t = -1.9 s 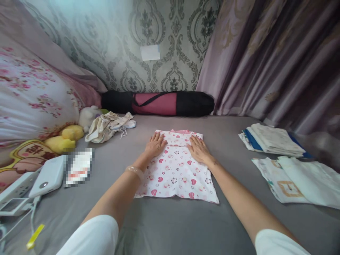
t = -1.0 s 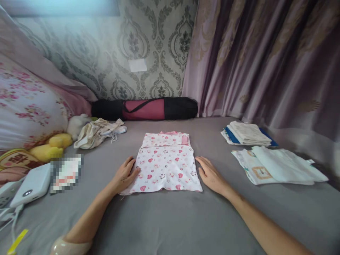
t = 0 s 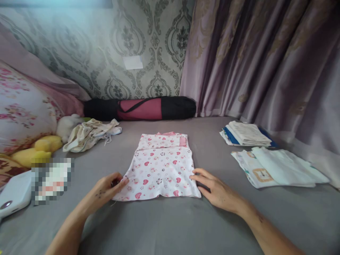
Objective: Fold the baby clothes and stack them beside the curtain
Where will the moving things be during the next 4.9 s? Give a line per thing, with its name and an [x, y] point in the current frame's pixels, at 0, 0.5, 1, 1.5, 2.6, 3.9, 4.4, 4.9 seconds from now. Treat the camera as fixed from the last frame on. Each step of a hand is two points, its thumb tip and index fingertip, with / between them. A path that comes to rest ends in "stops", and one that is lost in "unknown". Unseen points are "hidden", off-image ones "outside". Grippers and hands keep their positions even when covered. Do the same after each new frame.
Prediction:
left hand: [129, 180]/[123, 187] [129, 191]/[133, 187] [120, 192]/[129, 175] [126, 187]/[130, 181] [129, 188]/[135, 187] [159, 186]/[163, 169] [135, 219]/[145, 196] [126, 217]/[142, 202]
right hand: [202, 187]/[189, 179] [200, 189]/[189, 187] [197, 184]/[186, 178] [195, 186]/[185, 180] [199, 186]/[190, 183] [169, 195]/[162, 179] outside/[181, 234] [215, 192]/[198, 185]

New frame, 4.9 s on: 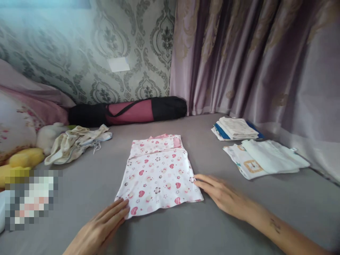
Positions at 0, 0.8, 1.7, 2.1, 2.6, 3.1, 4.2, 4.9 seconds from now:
white baby shirt with pink hearts: [158, 173] [157, 174] [156, 173] [156, 172] [154, 148] stops
left hand: [119, 228]/[135, 210] [112, 220]/[128, 209] [112, 214]/[122, 207] [114, 213]/[125, 205] [123, 146]/[124, 145] [135, 140]/[132, 139] [153, 145]/[150, 139] [147, 146]/[144, 141]
right hand: [210, 189]/[192, 184] [201, 201]/[190, 193] [202, 187]/[188, 188] [203, 189]/[184, 186] [184, 143]/[180, 144] [179, 136]/[179, 136] [155, 147]/[153, 141] [172, 137]/[170, 133]

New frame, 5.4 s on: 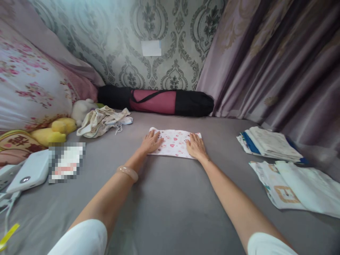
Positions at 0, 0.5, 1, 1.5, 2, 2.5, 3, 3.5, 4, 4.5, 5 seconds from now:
white baby shirt with pink hearts: [174, 143] [174, 143] [174, 143] [174, 143] [174, 143] [174, 143] [174, 143] [176, 144] [176, 146] [191, 165] [190, 169]
left hand: [162, 138]/[159, 132] [149, 142]/[149, 136] [147, 142]/[147, 136] [146, 142]/[149, 137] [145, 139]/[145, 134] [154, 147]/[155, 139] [150, 143]/[146, 139] [151, 145]/[146, 147] [152, 144]/[149, 148] [160, 160]/[155, 152] [186, 159]/[189, 155]
right hand: [188, 140]/[191, 134] [186, 140]/[187, 134] [166, 139]/[167, 133] [155, 138]/[157, 132] [147, 139]/[148, 133] [181, 141]/[184, 133] [199, 138]/[198, 136] [198, 144]/[201, 143] [196, 144]/[196, 143] [213, 162]/[213, 159] [216, 167]/[215, 167]

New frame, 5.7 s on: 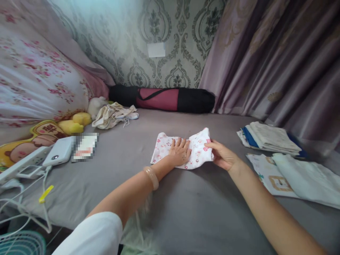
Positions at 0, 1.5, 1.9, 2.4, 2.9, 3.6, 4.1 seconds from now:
white baby shirt with pink hearts: [184, 150] hidden [168, 149] stops
left hand: [190, 151]/[189, 142] [154, 141]/[156, 152] [157, 147]/[156, 152] [148, 144]/[151, 145] [147, 145]/[151, 144] [153, 145]/[157, 144] [154, 145]/[153, 150]

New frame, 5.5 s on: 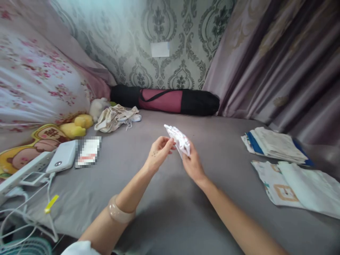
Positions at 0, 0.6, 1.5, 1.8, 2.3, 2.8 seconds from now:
white baby shirt with pink hearts: [178, 140] [188, 153] [188, 153] [188, 153] [185, 154] [194, 161]
left hand: [174, 139]/[173, 143] [178, 157]/[175, 149] [182, 168]/[174, 149] [173, 164]/[173, 149] [178, 160]/[177, 153] [180, 163]/[179, 155]
right hand: [183, 150]/[183, 137] [195, 159]/[192, 153] [180, 151]/[176, 142] [177, 157]/[173, 147] [195, 147]/[198, 152] [202, 155]/[201, 156]

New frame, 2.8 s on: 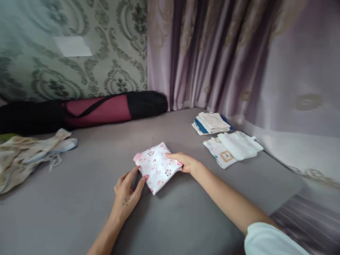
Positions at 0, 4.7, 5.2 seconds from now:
left hand: [143, 178]/[141, 169] outside/[3, 165] unknown

